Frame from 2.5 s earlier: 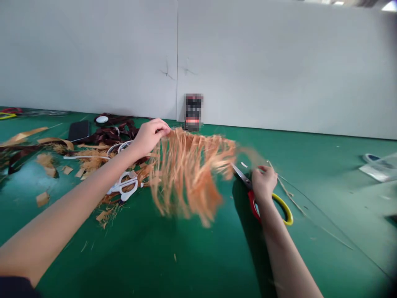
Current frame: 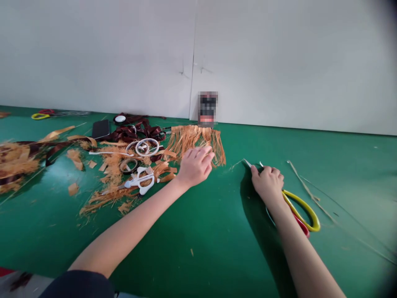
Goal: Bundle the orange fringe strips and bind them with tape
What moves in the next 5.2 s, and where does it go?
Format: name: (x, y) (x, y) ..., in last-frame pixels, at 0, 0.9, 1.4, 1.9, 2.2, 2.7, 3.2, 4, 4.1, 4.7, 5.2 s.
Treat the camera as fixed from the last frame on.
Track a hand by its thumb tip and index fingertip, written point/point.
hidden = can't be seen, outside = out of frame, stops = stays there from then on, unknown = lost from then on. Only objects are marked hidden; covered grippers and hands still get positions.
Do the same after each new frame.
thin orange fringe strip: hidden hidden hidden hidden (170, 179) (167, 178) (169, 176) (213, 165) (215, 163) (187, 177) (185, 177)
small white tape piece: hidden hidden hidden hidden hidden hidden (156, 182) hidden hidden hidden (179, 177)
left hand: (208, 161)/(213, 154) (174, 181)/(175, 174) (174, 180)/(173, 177) (168, 180)/(166, 175) (165, 186)/(162, 187) (155, 185)/(159, 172) (144, 169)/(152, 162) (165, 183)/(166, 176) (167, 185)/(168, 180) (187, 179)/(185, 183) (176, 164)/(179, 155)
right hand: (253, 167)/(263, 168) (247, 163)/(261, 159) (239, 166)/(248, 161) (194, 173)/(183, 167) (183, 173)/(171, 166) (180, 176)/(174, 171) (183, 174)/(184, 167) (236, 162)/(239, 158) (236, 161)/(239, 156) (191, 179)/(190, 176) (197, 173)/(198, 168)

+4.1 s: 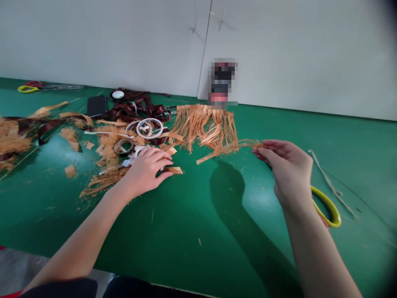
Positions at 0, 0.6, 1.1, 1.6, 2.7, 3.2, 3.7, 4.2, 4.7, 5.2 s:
thin orange fringe strip: (230, 149) (197, 164) (196, 164) (204, 154) (209, 168) (210, 168) (211, 168) (212, 167) (214, 166) (210, 166)
small white tape piece: hidden hidden (190, 164) (200, 154) hidden hidden (216, 164) (219, 160) (221, 157) (210, 164)
left hand: (173, 171)/(173, 166) (197, 167)/(194, 170) (186, 149)/(188, 138) (193, 166)/(197, 147) (210, 186)/(212, 172) (210, 186)/(212, 172) (210, 186)/(212, 172) (211, 186)/(212, 172) (209, 181)/(212, 171) (206, 168)/(206, 166)
right hand: (257, 147)/(261, 142) (203, 166)/(201, 163) (211, 160)/(212, 154) (229, 153)/(230, 141) (216, 167)/(209, 169) (216, 166)/(213, 170) (219, 163)/(217, 167) (224, 158)/(220, 160) (225, 157)/(222, 160) (214, 164)/(212, 166)

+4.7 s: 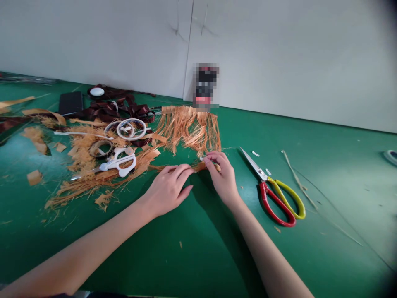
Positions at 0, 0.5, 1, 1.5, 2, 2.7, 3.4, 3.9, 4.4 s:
thin orange fringe strip: (196, 167) (192, 168) (195, 173) (197, 173) (189, 168) (190, 168) (188, 167) (186, 167) (188, 169)
bunch of orange fringe strips: hidden hidden hidden hidden (135, 163) (135, 163) (135, 163) (135, 163) (151, 171)
small white tape piece: (202, 159) (191, 167) (200, 158) (201, 166) hidden hidden hidden hidden hidden
left hand: (191, 182)/(194, 172) (188, 170)/(188, 168) (183, 172)/(188, 170) (193, 188)/(198, 175) (187, 170)/(190, 162) (127, 116)/(133, 117) (117, 119)/(121, 117) (125, 154)/(132, 150) (150, 174)/(148, 171)
right hand: (207, 159)/(204, 161) (196, 166)/(194, 167) (206, 158)/(203, 159) (206, 163)/(206, 168) (199, 167)/(196, 171) (222, 153)/(220, 155) (213, 167)/(221, 158) (213, 164)/(220, 160) (217, 164)/(220, 161)

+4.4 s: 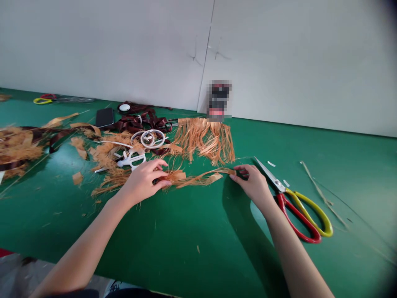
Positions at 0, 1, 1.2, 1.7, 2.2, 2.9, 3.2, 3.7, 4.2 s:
thin orange fringe strip: (202, 177) (205, 177) (205, 177) (205, 177) (205, 177) (205, 177) (205, 177) (205, 177) (188, 176)
bunch of orange fringe strips: (174, 176) (168, 174) (161, 164) (158, 146) (195, 155) (207, 152) hidden (194, 195) (198, 198)
left hand: (170, 180)/(167, 177) (165, 169)/(167, 165) (151, 158)/(157, 159) (164, 176)/(170, 168) (152, 151)/(152, 129) (172, 185)/(181, 181) (173, 161)/(178, 159) (172, 164)/(176, 156) (194, 168)/(195, 145)
right hand: (231, 173)/(234, 170) (180, 169)/(177, 159) (175, 160)/(179, 147) (173, 134)/(180, 115) (234, 130)/(240, 112) (257, 132)/(260, 115) (202, 164)/(202, 126) (223, 183)/(226, 177) (194, 169)/(199, 159)

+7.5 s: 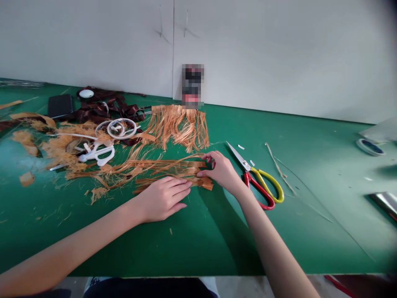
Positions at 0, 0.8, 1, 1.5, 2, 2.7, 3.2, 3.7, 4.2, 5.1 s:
bunch of orange fringe strips: (194, 182) (190, 188) (188, 193) (191, 193) (190, 194) (182, 197) (186, 197) stops
left hand: (186, 204)/(194, 192) (182, 211)/(192, 200) (176, 213)/(188, 208) (180, 214)/(192, 203) (179, 202)/(192, 191) (168, 189)/(180, 175) (172, 203)/(186, 188) (175, 210)/(185, 190) (176, 206)/(184, 188) (173, 205)/(183, 186)
right hand: (198, 174)/(202, 161) (198, 188)/(203, 179) (199, 185)/(203, 176) (197, 187)/(201, 185) (198, 195)/(191, 197) (198, 197)/(186, 193) (196, 190)/(190, 179) (195, 189)/(189, 176) (194, 194)/(190, 173) (194, 186)/(195, 176)

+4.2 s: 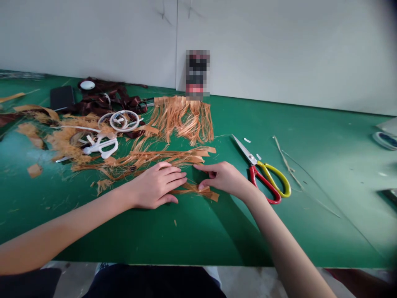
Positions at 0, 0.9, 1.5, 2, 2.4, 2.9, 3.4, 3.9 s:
thin orange fringe strip: (185, 153) (185, 153) (185, 153) (185, 153) (185, 153) (190, 152) (193, 150) (199, 146)
bunch of orange fringe strips: (191, 189) (190, 189) (186, 191) (177, 185) stops
left hand: (180, 199)/(188, 181) (177, 198)/(187, 179) (168, 188)/(169, 186) (157, 176)/(150, 177) (171, 189)/(175, 186) (176, 158)/(178, 151) (180, 158)/(183, 148) (188, 153)/(192, 152)
right hand: (198, 187)/(194, 166) (198, 179)/(199, 169) (200, 198)/(207, 195) (194, 182)/(203, 181) (195, 172)/(205, 169) (209, 149)/(212, 149) (208, 148)/(213, 146) (213, 145)/(218, 136)

